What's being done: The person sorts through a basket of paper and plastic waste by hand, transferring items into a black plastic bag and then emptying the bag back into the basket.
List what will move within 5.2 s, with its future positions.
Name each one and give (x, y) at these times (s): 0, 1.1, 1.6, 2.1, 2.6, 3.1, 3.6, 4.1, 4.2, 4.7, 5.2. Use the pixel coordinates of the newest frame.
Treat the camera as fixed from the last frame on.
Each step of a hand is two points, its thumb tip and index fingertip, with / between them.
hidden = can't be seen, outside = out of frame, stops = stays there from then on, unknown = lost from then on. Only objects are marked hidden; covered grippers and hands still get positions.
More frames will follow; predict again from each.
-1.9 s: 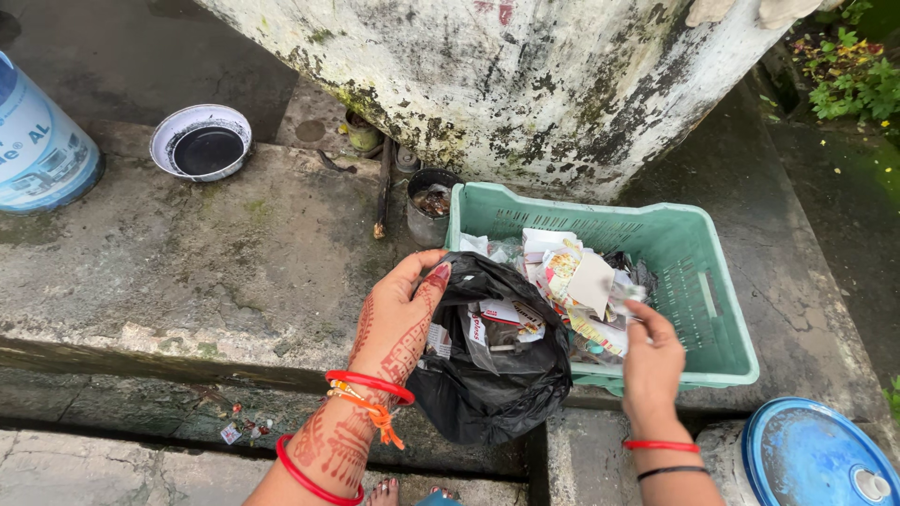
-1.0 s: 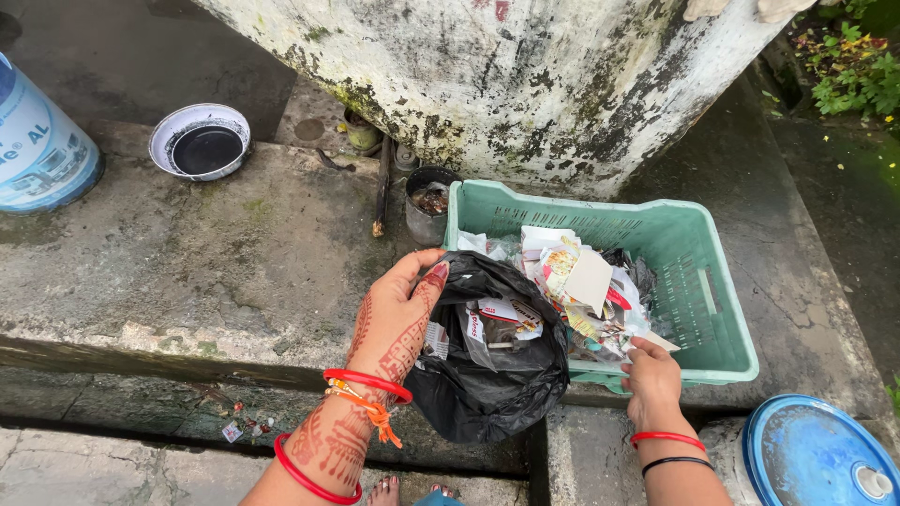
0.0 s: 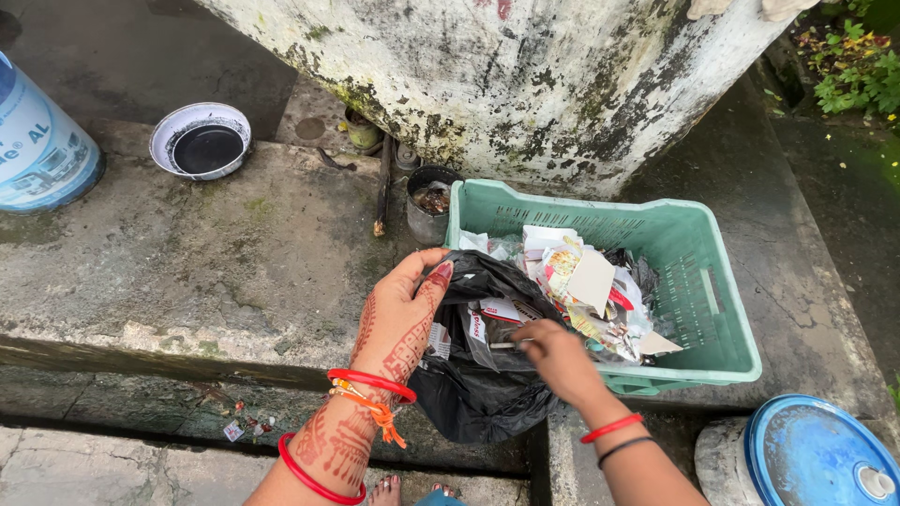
small dark paper scrap: hidden (564, 332) (597, 323) (616, 333) hidden hidden hidden hidden hidden hidden hidden
left hand: (449, 270)/(455, 259) (426, 258)/(431, 250) (424, 252)/(429, 242) (428, 257)/(432, 246) (433, 256)/(437, 245) (437, 260)/(440, 252) (438, 264)/(442, 253) (439, 265)/(443, 253) (440, 265)/(443, 254) (439, 266)/(442, 256) (452, 267)/(457, 255)
right hand: (525, 347)/(515, 337) (586, 338)/(584, 328) (622, 334)/(619, 326) (632, 343)/(629, 324) (595, 324)/(594, 317) (522, 330)/(518, 320) (509, 350)/(494, 328) (511, 351)/(496, 325) (512, 350)/(497, 320) (510, 347)/(500, 313) (522, 367)/(523, 325)

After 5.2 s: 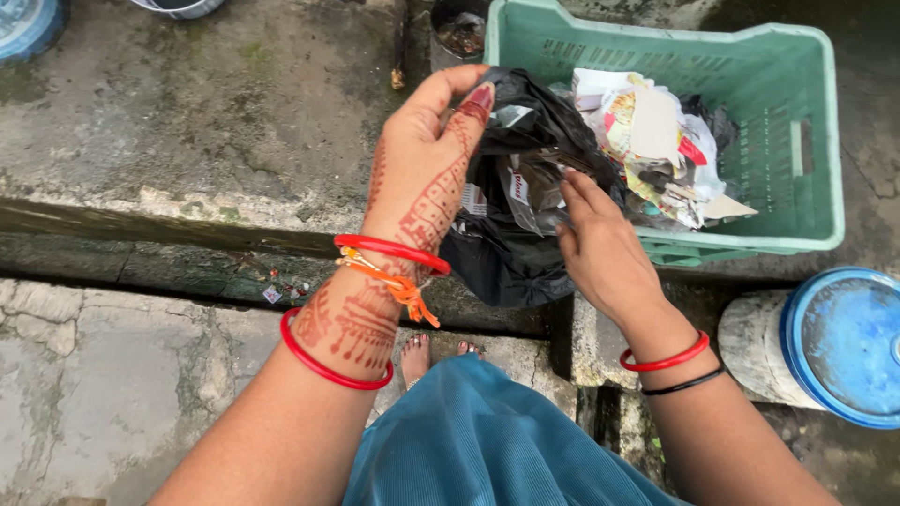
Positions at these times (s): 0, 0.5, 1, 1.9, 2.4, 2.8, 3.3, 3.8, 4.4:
black plastic bag: (520, 197) (528, 200) (527, 206) (537, 204) (543, 198) (538, 202) stops
black and red printed card: hidden (553, 186) (565, 181) (596, 172) (594, 163) (714, 98) (647, 134) (647, 130) (670, 120)
left hand: (487, 93)/(494, 77) (491, 95)/(500, 80) (497, 94)/(502, 82) (496, 90)/(505, 75) (485, 76)/(496, 58) (483, 78)/(493, 60) (469, 90)/(479, 70) (473, 91)/(483, 72) (473, 104)/(487, 92)
right hand: (562, 227)/(567, 180) (565, 225)/(568, 186) (587, 213)/(581, 178) (614, 206)/(595, 164) (621, 200)/(609, 154) (741, 144)/(752, 117) (666, 172)/(674, 152) (663, 167)/(669, 152) (509, 262)/(488, 249)

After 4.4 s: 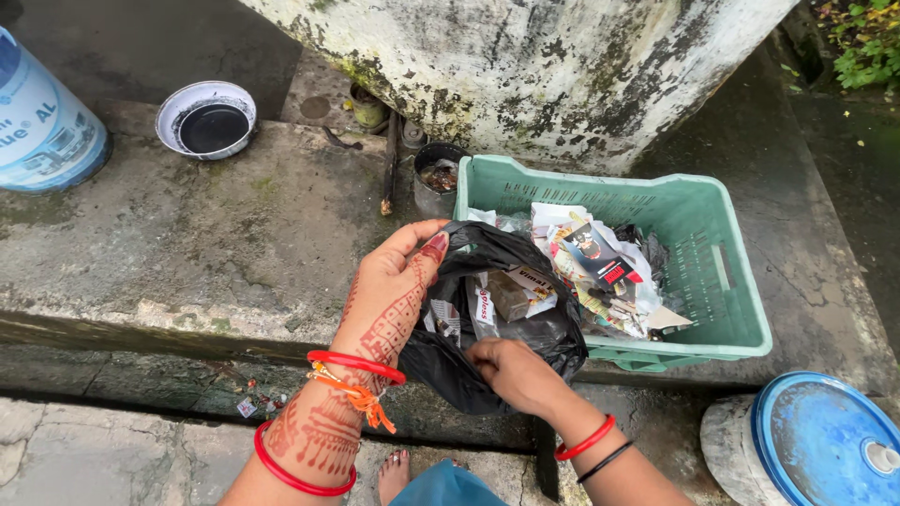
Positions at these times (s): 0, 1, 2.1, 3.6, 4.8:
white wrapper with fine print: (444, 318) (448, 321) (631, 257) (601, 257) (612, 272)
left hand: (444, 240)/(456, 231) (442, 242)/(454, 230) (428, 233)/(439, 220) (431, 232)/(440, 216) (427, 226)/(443, 203)
right hand: (483, 369)/(464, 357) (473, 347)/(473, 334) (655, 265)/(651, 249) (618, 283)/(616, 243) (567, 270)/(572, 254)

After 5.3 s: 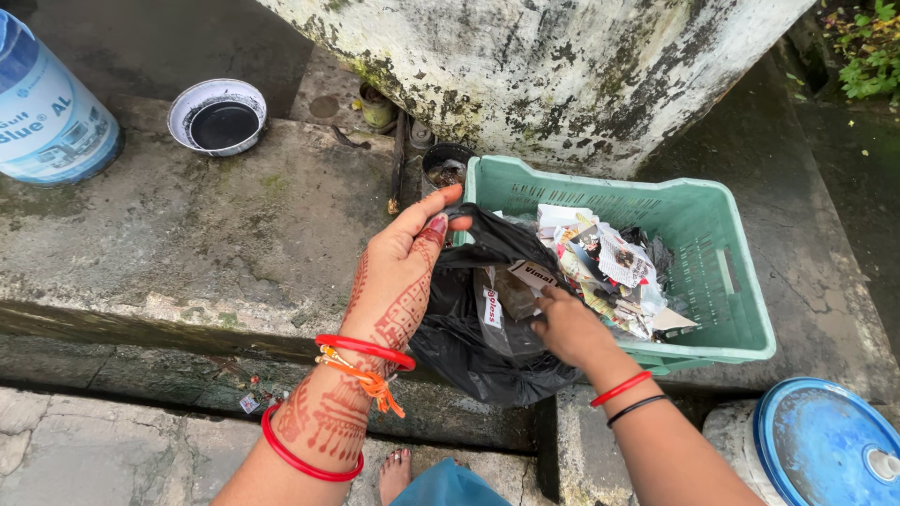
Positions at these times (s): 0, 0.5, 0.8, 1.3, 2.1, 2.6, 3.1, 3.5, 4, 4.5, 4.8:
black plastic bag: (492, 312) (484, 302) (483, 287) (454, 295) (468, 305) (475, 305) (479, 298) (475, 298) (484, 281) (489, 306) (493, 314)
square Vimal cardboard piece: (533, 277) (528, 265) (522, 253) (493, 266) (567, 268) (619, 255) (617, 255) (631, 243) stops
left hand: (445, 220)/(459, 190) (436, 209)/(446, 172) (424, 184)/(436, 140) (375, 159)/(384, 108) (391, 156)/(403, 111) (410, 156)/(420, 111) (415, 146)/(425, 101) (421, 145)/(428, 98) (406, 200)/(407, 188) (422, 259)/(418, 238) (433, 232)/(432, 210)
right hand: (533, 322)/(537, 300) (538, 322)/(542, 293) (528, 317)/(531, 281) (514, 318)/(511, 285) (604, 296)/(610, 285) (638, 283)/(638, 274) (624, 284)/(628, 276) (535, 309)/(535, 285) (576, 255)/(563, 227) (574, 259)/(560, 228) (570, 272)/(559, 236)

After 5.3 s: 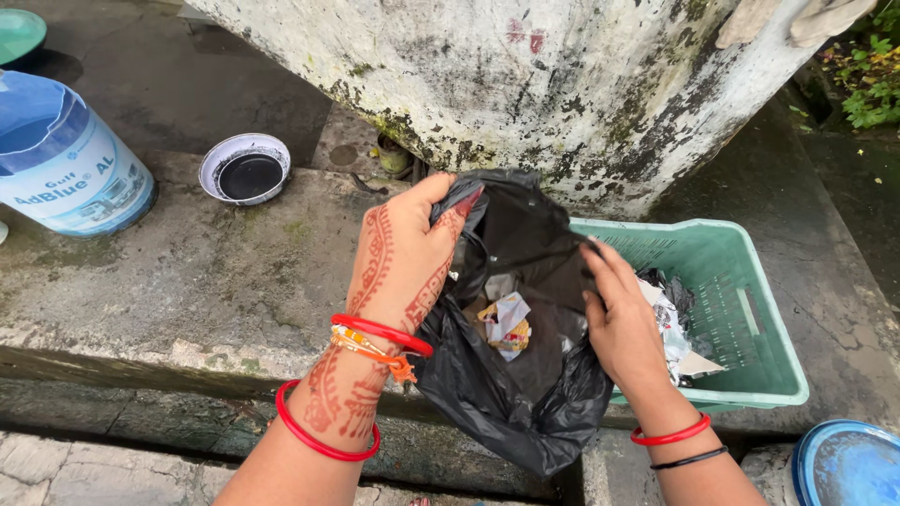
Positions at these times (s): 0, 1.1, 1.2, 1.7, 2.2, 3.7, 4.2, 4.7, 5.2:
black plastic bag: (513, 323) (507, 349) (507, 350) (508, 353) (506, 354) (500, 355) stops
white and orange paper scrap: (503, 313) (494, 328) (492, 330) (490, 331) (486, 333) (646, 270) (556, 296) (572, 294) hidden
left hand: (462, 203)/(460, 192) (489, 241)/(480, 243) (493, 237)/(481, 240) (498, 239)/(488, 242) (492, 241)/(482, 246) (458, 249)/(449, 245) (450, 252)/(448, 244) (458, 251)/(454, 242) (471, 249)/(463, 252)
right hand: (587, 295)/(586, 250) (487, 383)/(484, 357) (498, 384)/(488, 362) (500, 379)/(500, 368) (505, 368)/(504, 334) (680, 288)/(685, 278) (578, 312)/(569, 297) (587, 315)/(578, 297) (544, 325)/(545, 316)

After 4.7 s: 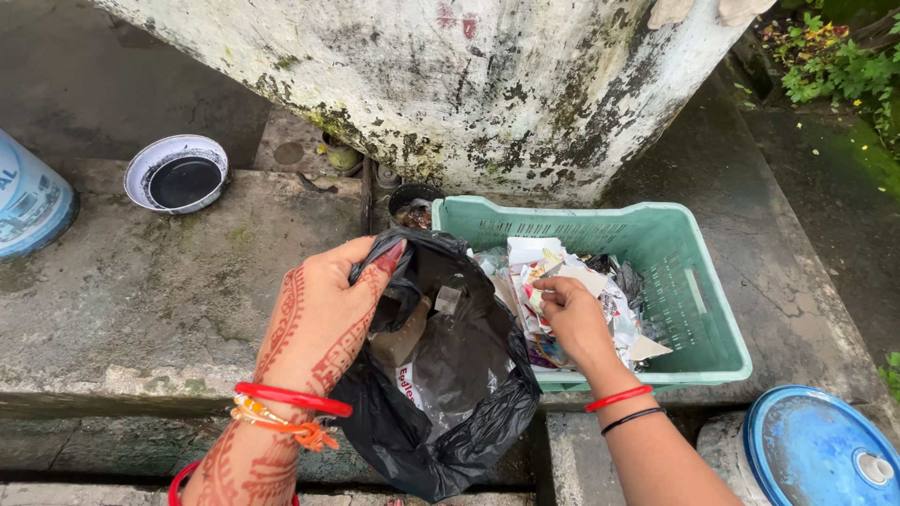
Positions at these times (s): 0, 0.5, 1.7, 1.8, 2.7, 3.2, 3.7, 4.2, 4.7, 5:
black plastic bag: (436, 363) (442, 363) (368, 356) (371, 355) (388, 329) (357, 340) (356, 334) (352, 338) (367, 344) (375, 345)
red and yellow printed wrapper: hidden hidden hidden hidden (488, 357) (473, 374) (479, 385) (519, 272) (482, 281) (496, 278)
left hand: (396, 253)/(394, 243) (409, 250)/(405, 252) (307, 210)/(315, 214) (309, 204)/(317, 213) (379, 228)/(389, 230) (342, 250)/(353, 247) (345, 258)/(363, 268) (331, 248)/(342, 243) (357, 237)/(367, 232) (358, 239)/(369, 235)
right hand: (547, 305)/(537, 288) (498, 320)/(499, 312) (385, 408)/(382, 369) (386, 404)/(383, 367) (500, 366)/(490, 361) (481, 360)/(468, 351) (487, 381)/(481, 377) (546, 297)/(540, 279) (495, 304)/(496, 291) (481, 322)/(495, 302)

